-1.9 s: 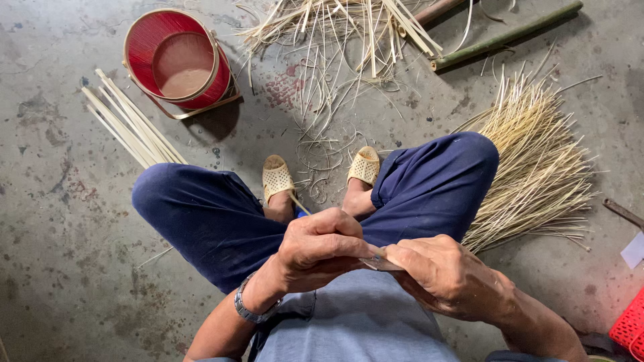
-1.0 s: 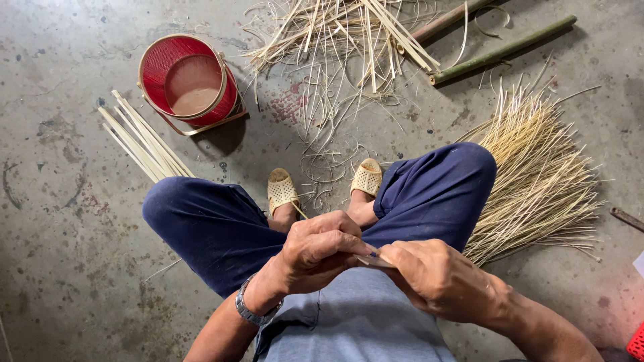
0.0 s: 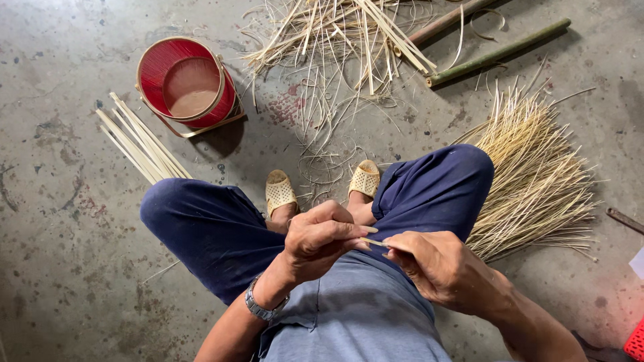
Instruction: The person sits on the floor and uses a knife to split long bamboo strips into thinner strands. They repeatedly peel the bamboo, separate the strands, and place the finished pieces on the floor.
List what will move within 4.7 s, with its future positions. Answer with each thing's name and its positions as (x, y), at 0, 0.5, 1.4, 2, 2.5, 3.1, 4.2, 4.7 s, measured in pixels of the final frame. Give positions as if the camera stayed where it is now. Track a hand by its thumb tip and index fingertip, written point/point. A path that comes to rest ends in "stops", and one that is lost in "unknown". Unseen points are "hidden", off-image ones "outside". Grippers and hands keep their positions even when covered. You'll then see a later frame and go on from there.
dark knife with wooden handle: (401, 251) (402, 252) (414, 248) (407, 243) (398, 241) (395, 232) (377, 222) (390, 215)
long thin bamboo strip: (372, 241) (368, 241) (381, 240) (380, 240) (377, 240) (373, 232) (423, 199) (443, 208)
left hand: (366, 248)/(365, 231) (360, 251)/(359, 213) (354, 242)/(357, 227) (356, 248)/(364, 226) (369, 248)/(367, 235) (358, 241)/(357, 229) (364, 227)/(362, 222) (352, 222)/(351, 212)
right hand: (389, 259)/(391, 243) (393, 261)/(394, 242) (406, 252)/(400, 240) (404, 251)/(399, 242) (392, 250)/(391, 244) (393, 246)/(388, 236) (377, 234)/(372, 226) (394, 228)/(387, 222)

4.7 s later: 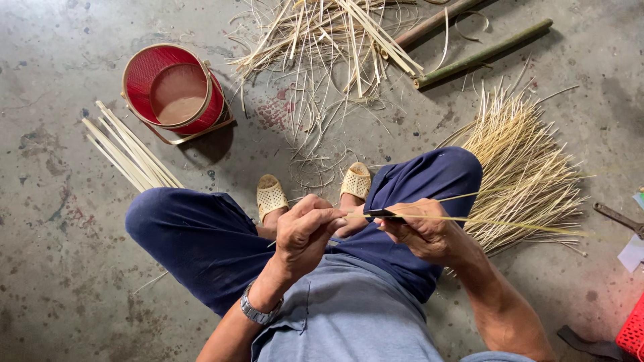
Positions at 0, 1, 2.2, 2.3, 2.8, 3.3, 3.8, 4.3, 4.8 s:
dark knife with wooden handle: (381, 214) (366, 220) (391, 210) (384, 218) (404, 187) (366, 194) (338, 198) (331, 192) (331, 196)
long thin bamboo strip: (433, 204) (414, 190) (336, 151) (328, 152) (336, 158) (330, 176) (299, 187) (267, 181) (289, 199)
thin bamboo strand: hidden hidden (429, 12) outside outside (515, 45) (466, 77) (433, 114) (347, 157)
left hand: (345, 223)/(343, 213) (350, 226)/(348, 222) (325, 187)/(336, 185) (322, 181)/(334, 176) (331, 191)/(342, 188) (324, 203)/(325, 183) (299, 196)/(292, 192) (269, 184)/(266, 184) (281, 200)/(286, 204)
right hand: (387, 227)/(380, 221) (365, 230)/(361, 224) (372, 191)/(364, 183) (362, 196)/(354, 188) (389, 164)/(378, 146) (338, 179)/(334, 170) (319, 181)/(314, 179) (310, 177)/(309, 174) (300, 206)/(294, 193)

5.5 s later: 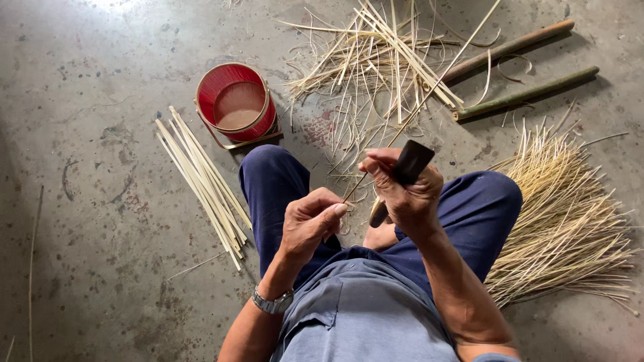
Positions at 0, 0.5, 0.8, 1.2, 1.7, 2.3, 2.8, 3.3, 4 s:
dark knife with wooden handle: (401, 179) (386, 186) (388, 184) (384, 187) (379, 191) (380, 190) (367, 201) (375, 198) (376, 203)
long thin bamboo strip: (350, 195) (328, 188) (323, 182) (332, 195) (319, 191) (316, 195) (323, 199) (325, 204) (315, 203)
thin bamboo strand: (428, 96) (439, 98) (458, 100) (431, 92) (442, 104) (448, 110) (436, 104) (459, 113) (425, 154)
left hand: (342, 205)/(345, 209) (325, 200)/(327, 199) (320, 202)/(323, 200) (331, 204)/(330, 209) (320, 198)/(322, 204) (315, 202)/(321, 206) (321, 204)/(322, 203) (317, 212)/(321, 211) (308, 199)/(314, 197)
right hand: (372, 167)/(370, 156) (358, 166)/(350, 167) (365, 166)/(361, 167) (367, 171)/(355, 165) (357, 171)/(350, 175) (358, 171)/(351, 174) (339, 188)/(337, 189) (349, 186)/(348, 185) (359, 188)/(350, 180)

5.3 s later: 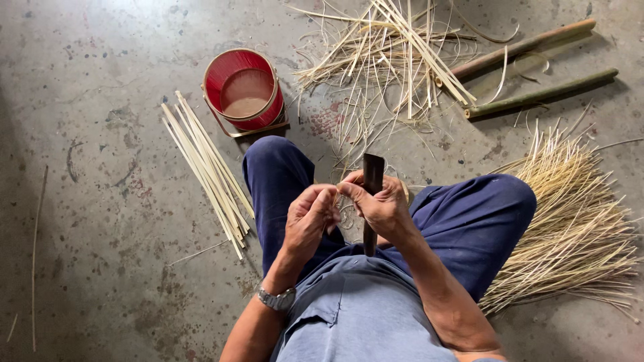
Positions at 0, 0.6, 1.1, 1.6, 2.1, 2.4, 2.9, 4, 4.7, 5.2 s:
dark knife with wooden handle: (371, 201) (383, 196) (389, 194) (376, 204) (372, 202) (369, 201) (397, 206) (433, 216) (528, 275) (495, 251)
long thin bamboo strip: (337, 187) (337, 195) (346, 181) (354, 154) (347, 151) (332, 158) (307, 136) (357, 143) (353, 169) (379, 191)
thin bamboo strand: (463, 111) (465, 115) (466, 111) hidden hidden hidden (392, 146) (438, 119) (567, 238) hidden
left hand: (323, 195)/(335, 194) (332, 204)/(334, 208) (339, 191)/(344, 193) (348, 171)/(353, 167) (339, 166)/(343, 162) (332, 166)/(335, 161) (315, 151)/(322, 144) (351, 158)/(365, 156) (344, 169)/(349, 167) (400, 191)/(408, 174)
right hand: (342, 187)/(342, 187) (355, 190)/(352, 192) (367, 182)/(362, 171) (351, 187)/(349, 179) (350, 183)/(346, 182) (355, 179)/(351, 181) (381, 181)/(380, 178) (414, 191)/(415, 190) (519, 252)/(510, 260) (468, 236)/(463, 236)

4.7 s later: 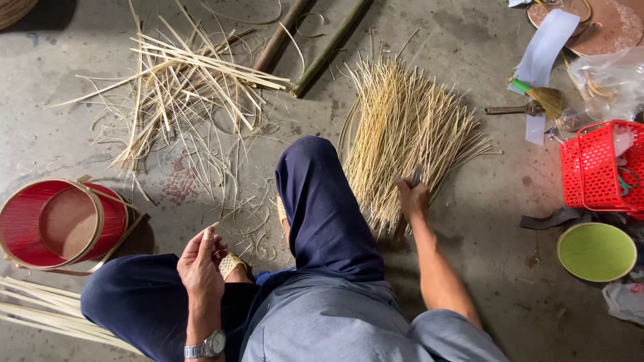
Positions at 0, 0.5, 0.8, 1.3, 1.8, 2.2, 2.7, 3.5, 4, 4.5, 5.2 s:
dark knife with wooden handle: (414, 187) (352, 214) (310, 251) (324, 252) (336, 249) (325, 263) (297, 307) (302, 309) (307, 322) (303, 312) (298, 290)
long thin bamboo strip: (215, 227) (235, 239) (252, 249) (236, 243) (199, 277) (214, 266) (277, 311) (189, 306) (202, 304) (198, 306) (265, 298)
left hand: (205, 235)/(211, 228) (244, 230)/(243, 208) (218, 234)/(220, 220) (210, 229)/(218, 224) (282, 271)/(274, 259) (284, 288)/(276, 273) (285, 315)/(271, 299) (276, 331)/(265, 308) (284, 334)/(266, 325) (281, 324)/(266, 317) (278, 310)/(250, 265)
right hand: (396, 176)/(396, 186) (325, 219)/(323, 221) (278, 259)/(271, 254) (294, 256)/(295, 257) (317, 237)/(302, 241) (327, 273)/(314, 262) (310, 315)/(289, 301) (316, 319)/(297, 307) (329, 318)/(303, 306) (321, 313)/(307, 305) (301, 306)/(284, 283)

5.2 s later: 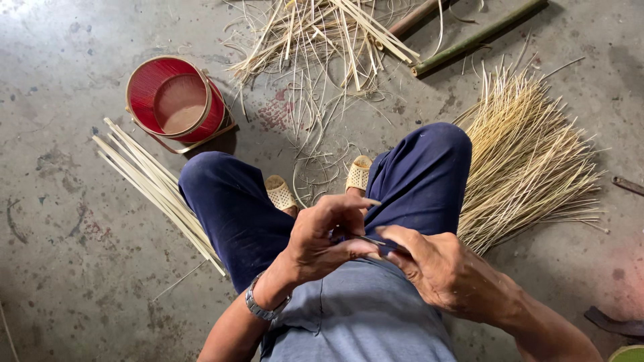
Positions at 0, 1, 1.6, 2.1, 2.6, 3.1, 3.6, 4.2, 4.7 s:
dark knife with wooden handle: (394, 247) (409, 236) (392, 237) (360, 214) (362, 211) (359, 211) (361, 214) (358, 217) (370, 221)
long thin bamboo strip: (364, 238) (305, 192) (265, 200) (327, 174) (325, 171) (328, 162) (330, 162) (316, 154) (337, 173)
left hand: (376, 254)/(371, 202) (390, 237)/(381, 191) (370, 191)/(355, 158) (321, 176)/(316, 167) (312, 172)/(309, 166) (317, 160)/(300, 153) (313, 162)/(321, 164) (327, 164)/(303, 150) (338, 177)/(319, 158)
right hand: (389, 262)/(384, 234) (400, 246)/(386, 221) (378, 207)/(355, 196) (341, 192)/(335, 167) (341, 185)/(337, 143) (343, 179)/(321, 167) (342, 178)/(323, 170) (334, 188)/(316, 179) (348, 182)/(327, 174)

